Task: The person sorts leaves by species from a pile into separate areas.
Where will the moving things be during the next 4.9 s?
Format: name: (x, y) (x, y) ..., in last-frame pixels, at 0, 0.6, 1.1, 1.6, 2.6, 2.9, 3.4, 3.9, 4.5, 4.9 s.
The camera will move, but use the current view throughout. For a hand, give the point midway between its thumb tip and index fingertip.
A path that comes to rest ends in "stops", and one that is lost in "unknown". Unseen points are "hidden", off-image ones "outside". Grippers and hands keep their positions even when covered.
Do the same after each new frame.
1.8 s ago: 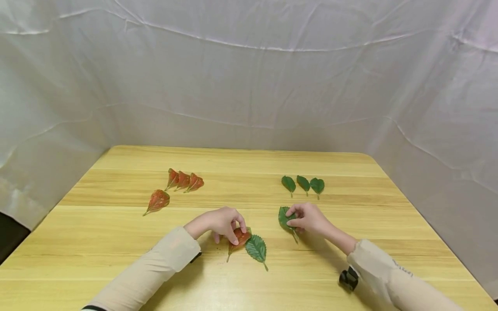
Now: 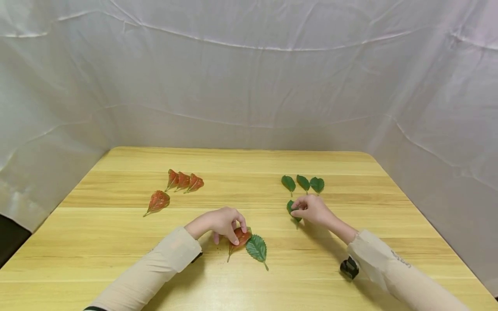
right hand: (294, 212) (284, 220) (274, 238) (268, 246) (264, 254) stops

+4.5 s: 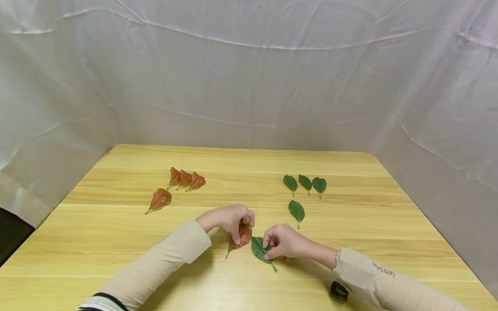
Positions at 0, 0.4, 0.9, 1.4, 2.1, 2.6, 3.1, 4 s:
red leaf: (241, 237) (240, 234) (236, 222) (229, 218) (208, 207) (195, 203) (185, 203) (181, 204)
left hand: (247, 235) (246, 233) (241, 222) (232, 213) (211, 202) (198, 198) (188, 197) (183, 198)

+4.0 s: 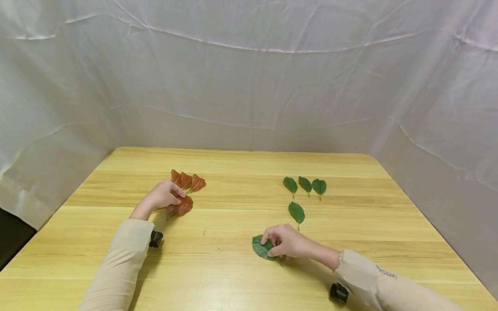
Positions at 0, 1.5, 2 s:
green leaf: (264, 247) (314, 209) (316, 214)
right hand: (267, 250) (319, 209) (321, 216)

